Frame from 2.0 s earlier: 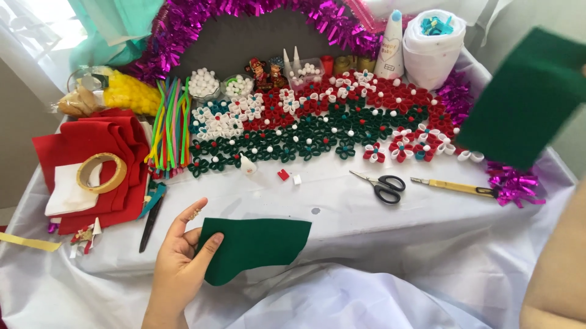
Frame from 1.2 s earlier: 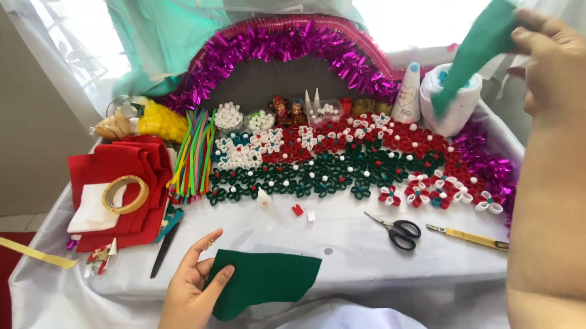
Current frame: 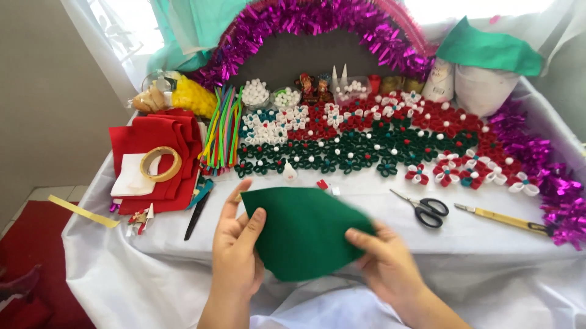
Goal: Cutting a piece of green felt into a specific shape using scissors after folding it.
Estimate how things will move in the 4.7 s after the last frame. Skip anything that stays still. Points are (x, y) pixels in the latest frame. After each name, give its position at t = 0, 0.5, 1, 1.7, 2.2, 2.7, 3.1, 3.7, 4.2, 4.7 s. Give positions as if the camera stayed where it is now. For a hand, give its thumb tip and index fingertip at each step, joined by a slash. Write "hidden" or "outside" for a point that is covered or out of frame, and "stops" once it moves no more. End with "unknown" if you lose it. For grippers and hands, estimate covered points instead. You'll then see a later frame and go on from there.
small dark green felt rectangle: (302, 232) (323, 236) (336, 259) (358, 264) (355, 283) (361, 291) (358, 281) (362, 291) (364, 294) (368, 288)
left hand: (261, 212)/(248, 181) (284, 240)/(266, 196) (305, 251)/(281, 198) (338, 273)/(312, 215) (336, 277)/(320, 235) (333, 276)/(313, 247) (329, 269)/(277, 195) (352, 303)/(298, 202) (338, 276)/(298, 213) (340, 277)/(284, 215)
right hand: (354, 234)/(349, 218) (353, 287)/(332, 255) (366, 310)/(379, 225) (394, 261)/(406, 209) (388, 263)/(405, 217) (394, 275)/(416, 246) (395, 273)/(421, 237) (377, 289)/(395, 242) (388, 291)/(425, 247) (394, 289)/(426, 242)

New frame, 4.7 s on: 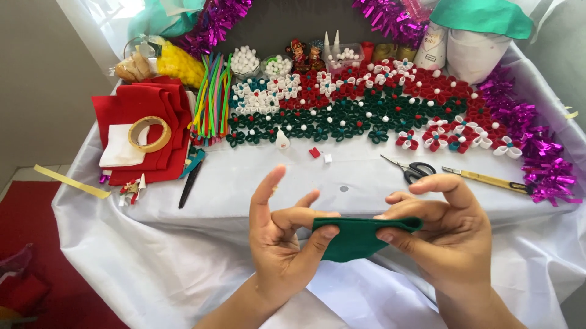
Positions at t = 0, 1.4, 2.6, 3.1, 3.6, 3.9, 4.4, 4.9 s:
small dark green felt rectangle: (359, 236) (353, 228) (348, 228) (346, 226) (349, 223) (347, 222) (329, 199) (329, 188)
left hand: (332, 226)/(277, 170) (334, 225)/(312, 186) (323, 216)/(310, 184) (314, 229)/(279, 179) (323, 238)/(318, 192) (318, 237)/(313, 189) (290, 193)/(260, 157) (316, 183)/(310, 151)
right hand: (383, 237)/(414, 192) (380, 216)/(387, 215) (374, 215)/(386, 196) (376, 221)/(365, 192) (373, 231)/(371, 184) (371, 236)/(368, 182) (350, 208)/(342, 166) (345, 195)/(339, 177)

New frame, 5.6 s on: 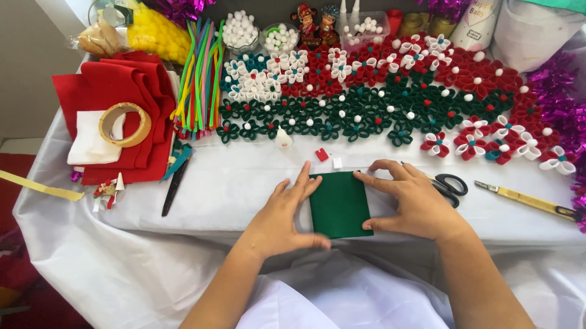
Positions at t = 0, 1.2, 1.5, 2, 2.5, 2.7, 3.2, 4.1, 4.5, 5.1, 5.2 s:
small dark green felt rectangle: (339, 204) (340, 224) (351, 257) (324, 263) (300, 253) (309, 255) (326, 286) outside outside stops
black-handled scissors: (442, 185) (442, 185) (442, 185) (433, 192) (437, 218) (481, 315) outside outside (459, 313) (457, 323) (457, 321)
left hand: (330, 246)/(308, 163) (335, 235)/(292, 164) (348, 268)/(298, 179) (315, 276)/(275, 178) (294, 266)/(229, 189) (307, 269)/(236, 194) (320, 317)/(266, 188) outside/(314, 212) outside/(323, 242) outside/(329, 254) outside/(328, 250)
right hand: (358, 231)/(357, 174) (369, 221)/(370, 214) (390, 234)/(390, 225) (438, 204)/(443, 187) (430, 230)/(430, 223) outside/(455, 275) (402, 320)/(495, 308) outside/(468, 293) outside/(488, 299) outside/(494, 319) outside/(494, 320)

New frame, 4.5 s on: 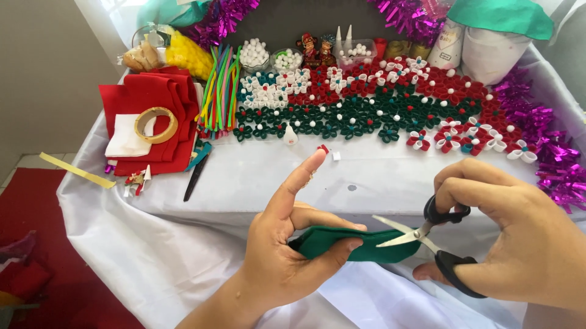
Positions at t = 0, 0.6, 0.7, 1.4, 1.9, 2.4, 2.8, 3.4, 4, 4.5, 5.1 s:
small dark green felt rectangle: (362, 245) (362, 246) (362, 246) (364, 252) (368, 254) (368, 255) (363, 248) (358, 242) (359, 240) (346, 195) (366, 195)
black-handled scissors: (428, 237) (425, 241) (425, 240) (415, 245) (411, 244) (408, 244) (447, 230) (426, 208) (422, 221) (411, 189) (413, 204)
left hand: (356, 240)/(323, 160) (357, 242)/(328, 169) (357, 243)/(327, 167) (360, 247)/(326, 160) (362, 246)/(331, 162) (364, 248)/(335, 164) (355, 237)/(324, 160) (352, 221)/(317, 150) (351, 221)/(318, 154) (336, 195)/(299, 146) (376, 210)/(372, 173)
right hand: (420, 278)/(448, 225) (415, 275)/(451, 235) (414, 273)/(452, 237) (406, 284)/(447, 238) (403, 288)/(436, 238) (399, 286)/(435, 239) (435, 268)/(434, 219) (383, 226)/(414, 190) (417, 258)/(434, 224) (374, 192)/(406, 186) (394, 201)/(421, 201)

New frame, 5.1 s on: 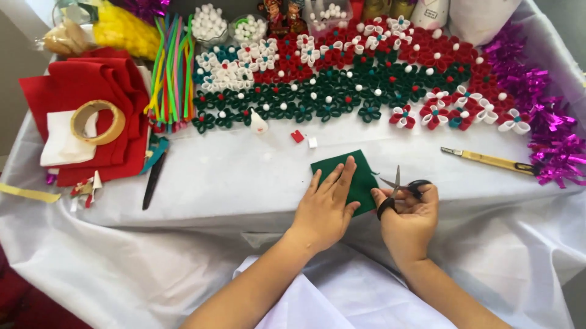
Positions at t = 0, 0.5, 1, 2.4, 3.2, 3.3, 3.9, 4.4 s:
small dark green felt rectangle: (345, 185) (356, 179) (359, 173) stops
black-handled scissors: (396, 191) (406, 256) (400, 238) (394, 232) (398, 231) (398, 231) (396, 225) (395, 219)
left hand: (358, 201)/(351, 161) (368, 196)/(362, 152) (372, 188)/(373, 145) (368, 199)/(383, 166) (366, 198)/(378, 164) (364, 199)/(377, 161) (365, 200)/(373, 159) (371, 205)/(371, 157)
right hand: (376, 189)/(406, 188) (387, 258)/(394, 273) (383, 240)/(391, 266) (390, 239)/(390, 265) (389, 237)/(401, 262) (388, 237)/(401, 262) (386, 230)/(400, 255) (386, 223)/(399, 248)

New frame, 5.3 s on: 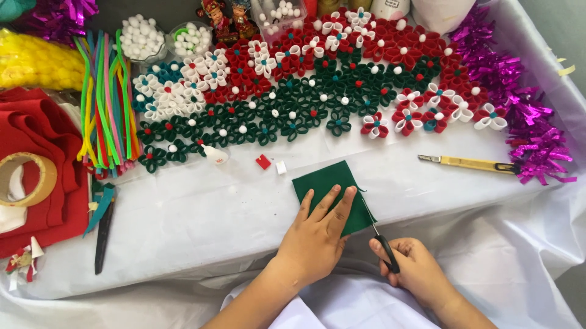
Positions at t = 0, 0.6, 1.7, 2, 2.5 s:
small dark green felt rectangle: (333, 201) (333, 201) (335, 207) (338, 217) (337, 218)
left hand: (345, 234)/(350, 192) (344, 233)/(348, 193) (344, 242)/(349, 200) (358, 250)/(347, 197) (346, 228)/(345, 186)
right hand: (369, 241)/(386, 268) (366, 237)/(384, 265) (366, 239)/(383, 273) (368, 247)/(384, 282) (365, 248)/(386, 280)

